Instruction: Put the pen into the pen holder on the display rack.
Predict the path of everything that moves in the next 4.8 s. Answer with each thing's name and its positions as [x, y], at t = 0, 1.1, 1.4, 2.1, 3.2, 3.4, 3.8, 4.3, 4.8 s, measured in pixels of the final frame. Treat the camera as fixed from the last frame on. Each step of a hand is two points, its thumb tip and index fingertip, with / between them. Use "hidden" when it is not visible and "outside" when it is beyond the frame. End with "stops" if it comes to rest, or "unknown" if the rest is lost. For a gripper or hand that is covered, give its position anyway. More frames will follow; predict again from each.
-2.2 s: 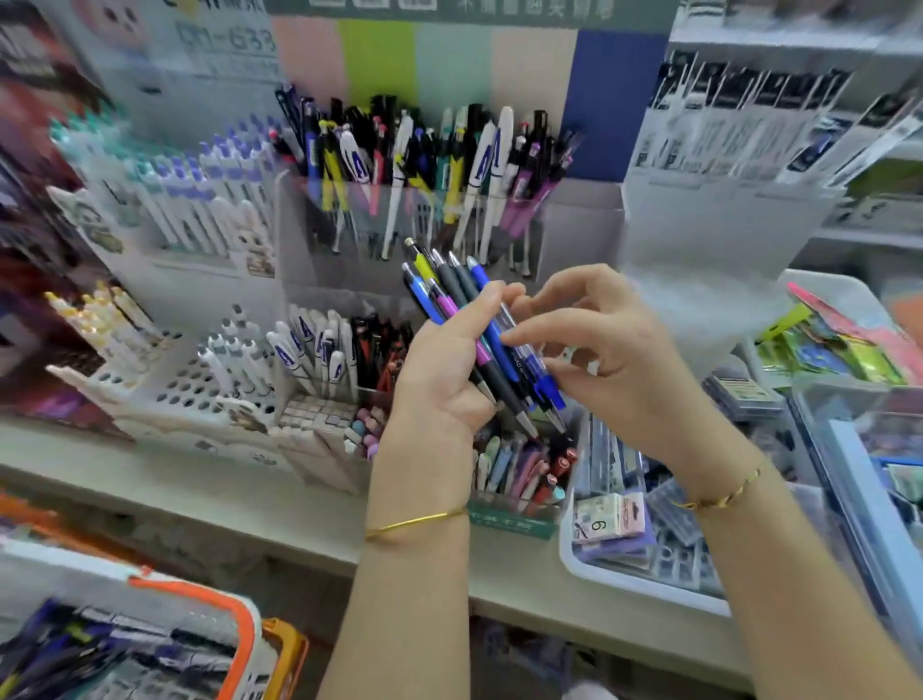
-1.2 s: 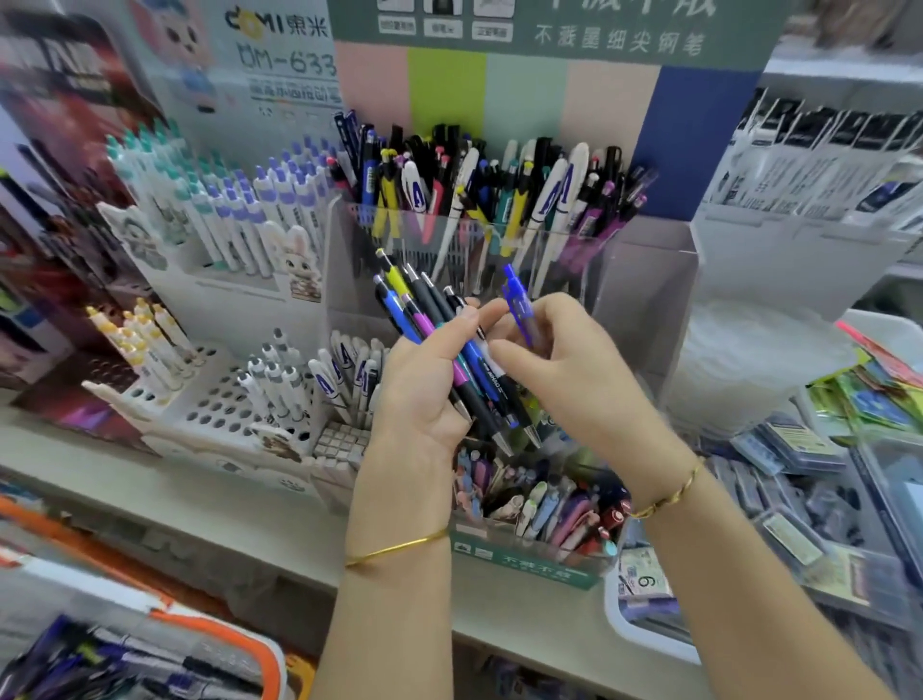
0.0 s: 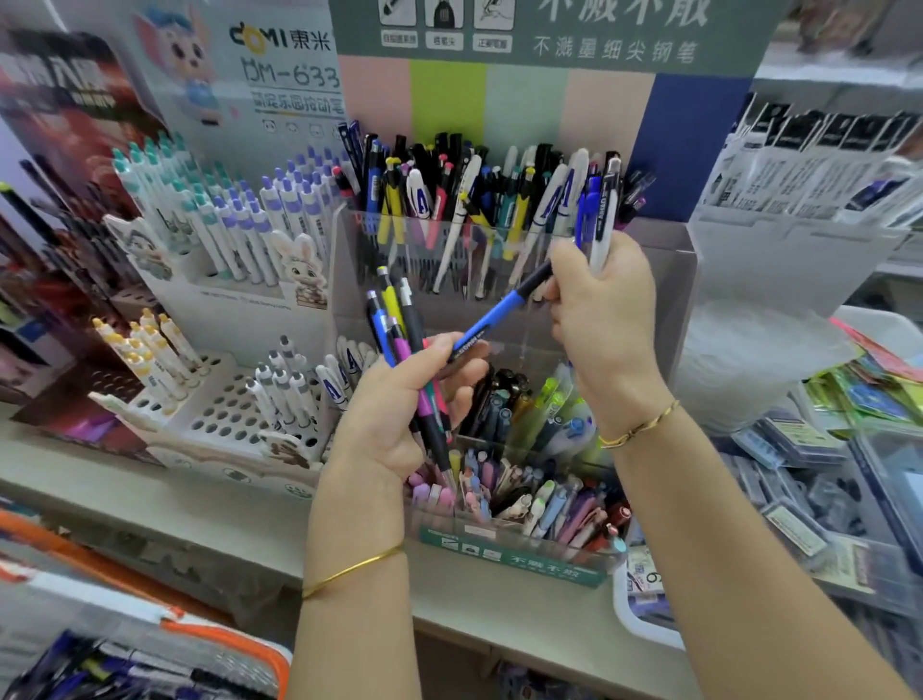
bunch of colorful pens: [412, 368] [446, 346] [424, 346] [405, 341] [394, 336] [400, 328] [440, 337] [493, 331] [594, 328]
teal and black pen: hidden hidden [482, 325] [476, 364] hidden hidden hidden hidden hidden
white and black pen: [603, 231] [515, 245] [582, 239] [480, 330] [505, 277] [481, 320] [543, 271] [595, 252] [638, 239]
pink and black pen: hidden hidden hidden [419, 315] [484, 356] [467, 355] [500, 279] [550, 258] hidden
blue and black pen: [498, 312] [489, 267] [549, 253] [480, 350] [502, 294] [477, 340] [525, 279] [575, 259] [617, 245]
yellow and black pen: [394, 306] [452, 269] [417, 287] [394, 278] [398, 271] [403, 267] [456, 284] [489, 279] hidden
purple and black pen: [417, 390] [448, 367] [429, 368] hidden hidden hidden [439, 337] hidden hidden
blue and black pen: [385, 338] [433, 306] [404, 318] [386, 310] [383, 302] [387, 301] [424, 301] [463, 303] [557, 298]
left hand: [454, 336]/[470, 334] [491, 331]/[490, 344] [461, 321]/[477, 334] [446, 337]/[451, 335] [432, 332]/[447, 329] [444, 323]/[452, 334] [474, 303]/[475, 324] [527, 284]/[557, 298] [635, 261]/[662, 272]
right hand: [558, 242]/[563, 257] [453, 282]/[482, 288] [519, 245]/[537, 261] [464, 382]/[498, 378] [482, 307]/[534, 320] [458, 373]/[484, 376] [473, 297]/[492, 309] [529, 275]/[536, 295] [585, 244]/[619, 287]

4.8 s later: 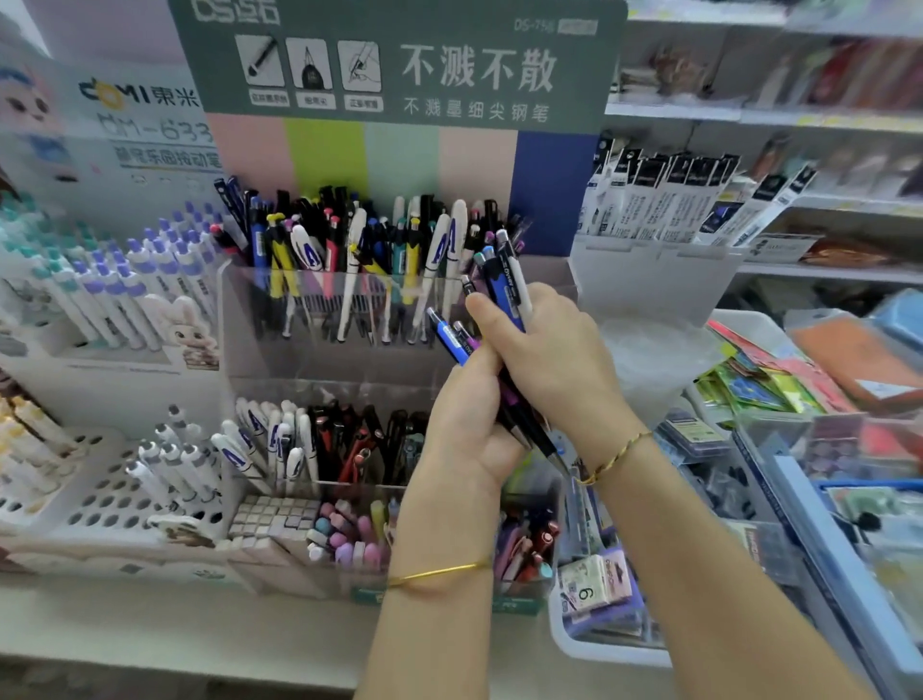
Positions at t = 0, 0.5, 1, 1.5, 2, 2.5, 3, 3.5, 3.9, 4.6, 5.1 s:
bunch of colorful pens: [490, 368] [528, 337] [500, 296] [457, 292] [422, 305] [427, 304] [427, 292] [441, 292] [435, 297] [481, 298] [465, 281]
translucent blue pen: hidden hidden [541, 311] [499, 299] [560, 218] [577, 205] [508, 232] [497, 236] [483, 238] hidden hidden
teal and black pen: hidden hidden hidden hidden hidden hidden hidden hidden hidden [561, 274] [564, 242]
white and black pen: [518, 281] [547, 272] [525, 261] [476, 251] [429, 261] [438, 260] [436, 249] [452, 248] [443, 248] [500, 253] [482, 238]
blue and black pen: [500, 289] [504, 278] [508, 267] hidden hidden hidden hidden hidden hidden [482, 256] hidden
purple and black pen: hidden hidden [494, 298] [451, 289] [415, 298] [421, 293] [417, 289] [431, 290] [424, 291] [474, 289] [457, 276]
blue and black pen: [453, 342] [490, 314] [473, 285] [426, 270] [387, 283] [395, 277] [391, 274] [403, 275] [396, 277] [452, 274] [434, 262]
left hand: [515, 304]/[547, 307] [546, 297]/[576, 304] [535, 284]/[538, 275] [486, 274]/[485, 264] [448, 278]/[449, 283] [456, 276]/[460, 282] [453, 264]/[461, 269] [467, 265]/[475, 273] [459, 268]/[464, 265] [511, 272]/[519, 270] [492, 261]/[490, 258]
right hand: [469, 290]/[509, 326] [551, 269]/[543, 315] [537, 270]/[530, 291] [494, 253]/[494, 276] [565, 192]/[571, 197] [586, 191]/[587, 194] [507, 221]/[521, 237] [509, 228]/[514, 229] [490, 235]/[505, 236] [538, 219]/[524, 241] [552, 206]/[562, 188]

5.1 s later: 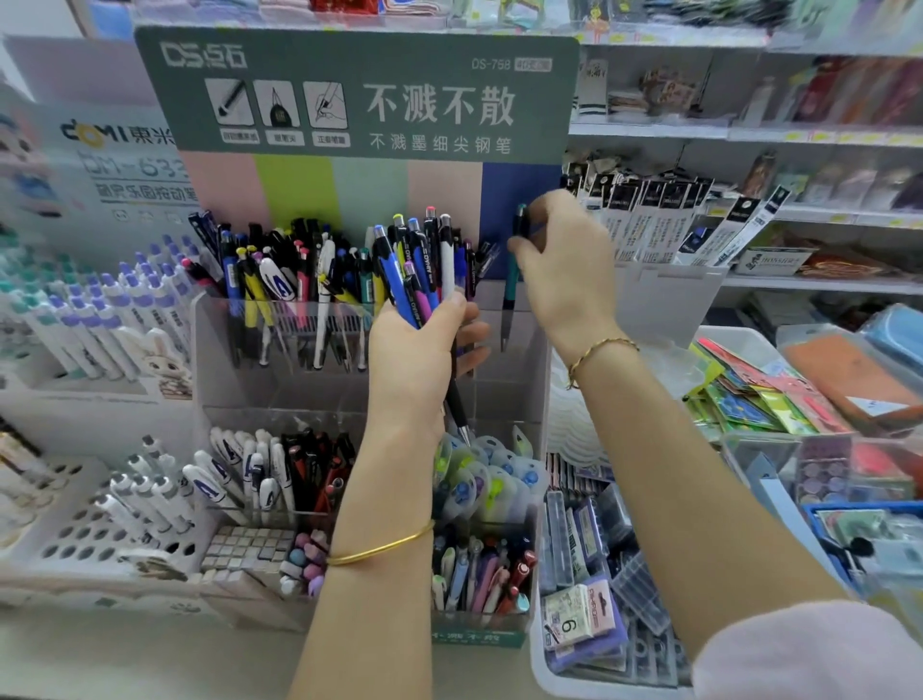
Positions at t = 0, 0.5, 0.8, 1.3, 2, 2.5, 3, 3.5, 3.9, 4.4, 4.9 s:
bunch of colorful pens: [431, 310] [431, 314] [434, 318] [443, 324] [438, 320] [443, 322] [454, 324] [436, 331] [435, 325] [458, 328] [430, 328]
teal and black pen: [512, 277] [498, 287] [489, 281] stops
white and black pen: [447, 268] [454, 273] [458, 274] [508, 281] [512, 278] [512, 281] hidden hidden hidden hidden hidden
pink and black pen: [433, 253] [438, 259] [440, 262] [463, 281] [462, 284] [470, 284] [488, 286] [540, 264] [502, 294] hidden hidden
blue and black pen: hidden hidden hidden hidden [441, 280] [448, 282] [464, 284] [448, 291] [450, 286] [497, 285] [516, 271]
yellow and black pen: hidden hidden hidden hidden [423, 265] [433, 269] [443, 274] [433, 284] [429, 274] [471, 283] [438, 285]
purple and black pen: [423, 306] [425, 310] [429, 312] [432, 312] [435, 313] [442, 315] [455, 317] [443, 315] [434, 313] [462, 313] hidden
blue and black pen: [399, 293] [403, 296] [405, 298] [423, 302] [411, 298] [418, 300] [432, 301] [413, 305] [412, 300] [439, 294] [410, 298]
left hand: [457, 291]/[456, 288] [461, 297]/[458, 294] [464, 301]/[461, 293] [477, 309]/[483, 304] [468, 306]/[474, 297] [475, 304]/[479, 298] [487, 306]/[490, 299] [465, 311]/[476, 310] [463, 311]/[469, 300] [492, 301]/[500, 299] [452, 294]/[470, 296]
right hand: [519, 235]/[529, 217] [532, 257]/[527, 243] [529, 265]/[517, 253] [517, 238]/[511, 243] [532, 260]/[533, 244] [526, 261]/[529, 265] [538, 238]/[539, 252] [570, 189]/[569, 209] [513, 257]/[525, 239] [501, 260]/[501, 279] [529, 226]/[534, 216]

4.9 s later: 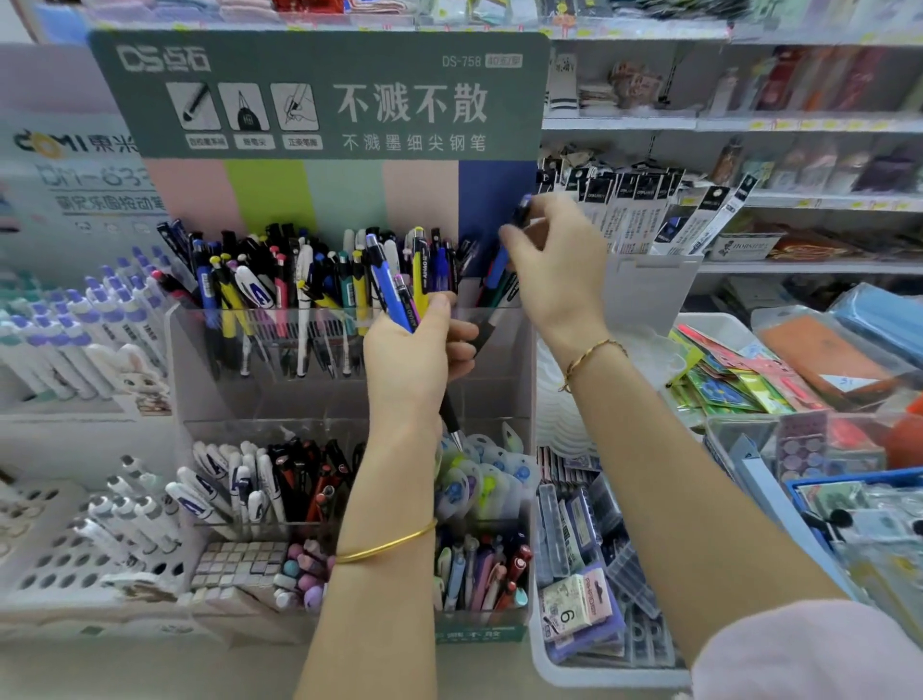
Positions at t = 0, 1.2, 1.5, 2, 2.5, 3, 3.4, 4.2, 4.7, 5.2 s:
bunch of colorful pens: [414, 329] [420, 329] [431, 332] [452, 327] hidden hidden hidden hidden hidden hidden
blue and black pen: [498, 268] [499, 288] [499, 288] [499, 288] [499, 288] [499, 288] [499, 288] hidden hidden hidden
yellow and black pen: [420, 286] [551, 228] [519, 280] [520, 289] stops
purple and black pen: hidden [420, 314] [434, 314] [457, 315] [485, 285] [529, 237] [516, 288] [484, 324] [484, 324] hidden
blue and black pen: [392, 300] [401, 296] [414, 300] [438, 298] [441, 290] [425, 287] [452, 274] [528, 225] [504, 272] hidden
left hand: [435, 294]/[453, 295] [450, 290]/[463, 293] [475, 309]/[472, 323] [474, 306]/[492, 296] [475, 294]/[490, 295] [460, 295]/[460, 303] [462, 312]/[470, 304] [461, 306]/[455, 277] [465, 316]/[461, 286] [377, 379]/[374, 353]
right hand: [508, 223]/[513, 212] [591, 165]/[579, 191] [537, 221]/[547, 197] [528, 246]/[544, 239] [490, 244]/[490, 247] [555, 173]/[566, 177] [514, 264]/[534, 259] [529, 193]/[531, 190] [502, 264]/[514, 257] [414, 322]/[422, 315]

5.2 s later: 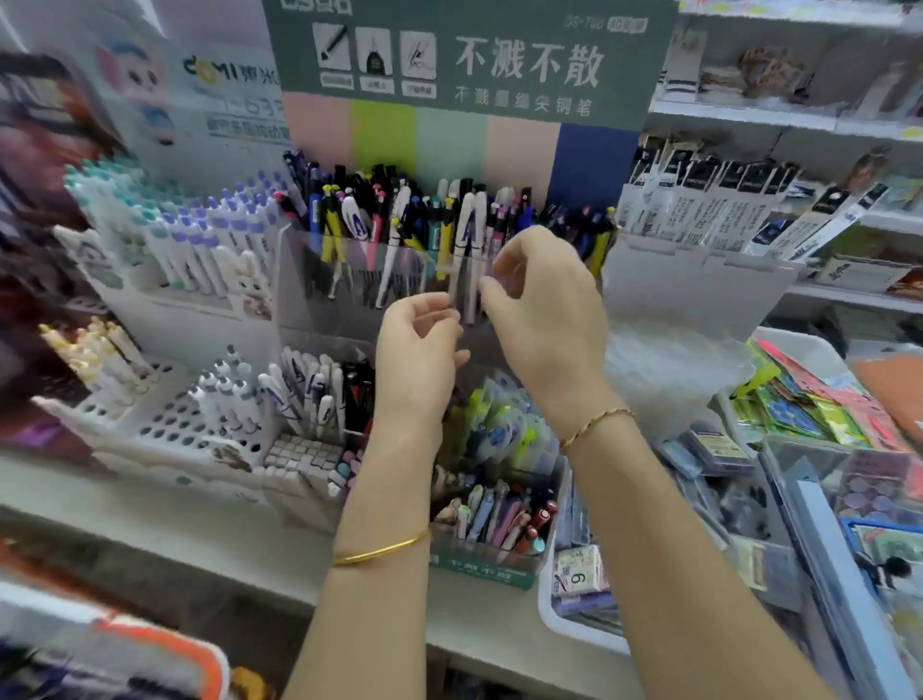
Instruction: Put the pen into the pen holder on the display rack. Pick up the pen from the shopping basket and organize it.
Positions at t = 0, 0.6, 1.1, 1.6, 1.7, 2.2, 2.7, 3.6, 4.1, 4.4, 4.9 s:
bunch of white, blue and black pens: hidden outside outside outside outside outside outside [86, 456] [387, 306] [391, 282] [392, 317]
white pen with blue clip: hidden hidden hidden hidden hidden hidden hidden hidden hidden [381, 232] [397, 248]
left hand: [445, 318]/[446, 294] outside outside outside outside [150, 678]/[165, 689] outside [128, 356]/[102, 376] [404, 266]/[401, 277] [431, 250]/[425, 250] [430, 272]/[421, 280]
right hand: [488, 270]/[497, 264] outside outside outside outside [99, 699]/outside outside [222, 391]/[209, 436] [455, 377]/[463, 380] [447, 353]/[452, 344] [453, 315]/[448, 331]

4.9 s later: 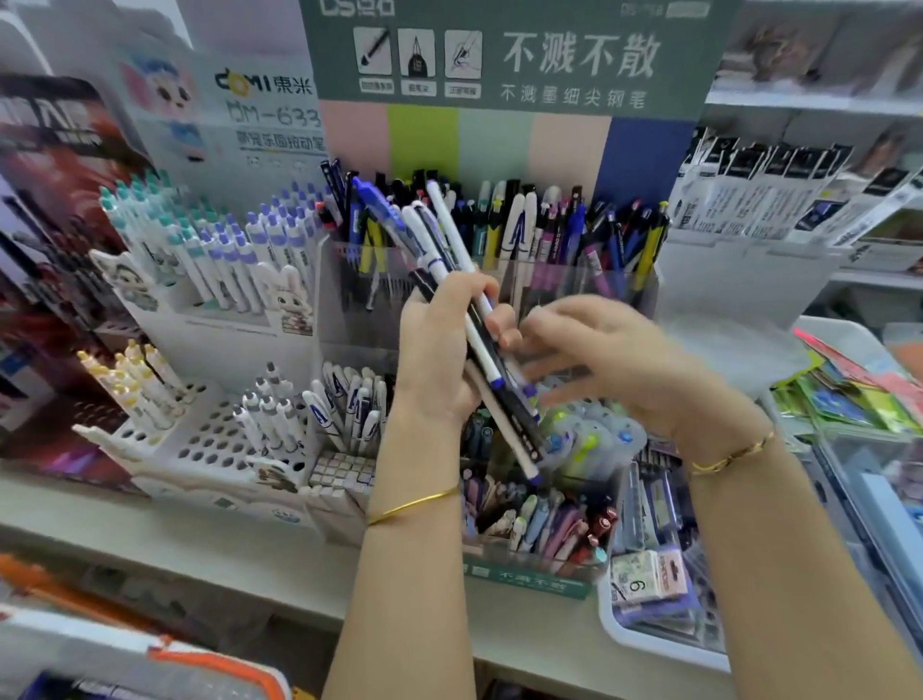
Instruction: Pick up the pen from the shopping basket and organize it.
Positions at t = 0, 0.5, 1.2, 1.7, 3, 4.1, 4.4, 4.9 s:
bunch of white, blue and black pens: [464, 325] [474, 350] [486, 351] [491, 355] [484, 366] [473, 388] [479, 392] [478, 420]
white pen with blue clip: [459, 253] [520, 268] [537, 278] [525, 263] [551, 266] [567, 282] [556, 285] [599, 255]
white pen with blue clip: [464, 315] [468, 327] [472, 330] [487, 333] [496, 366] [557, 317] [544, 320] [578, 276]
left hand: [492, 276]/[485, 285] [497, 299]/[514, 306] [497, 298]/[517, 304] [528, 310]/[532, 324] [522, 309]/[534, 337] [510, 344]/[506, 346] [517, 337]/[537, 353] [520, 381]/[535, 388]
right hand: [520, 320]/[512, 336] [523, 230]/[511, 257] [569, 348]/[517, 260] [503, 272]/[522, 304] [518, 275]/[518, 295] [511, 305]/[528, 315] [497, 302]/[509, 320] [539, 273]/[545, 284]

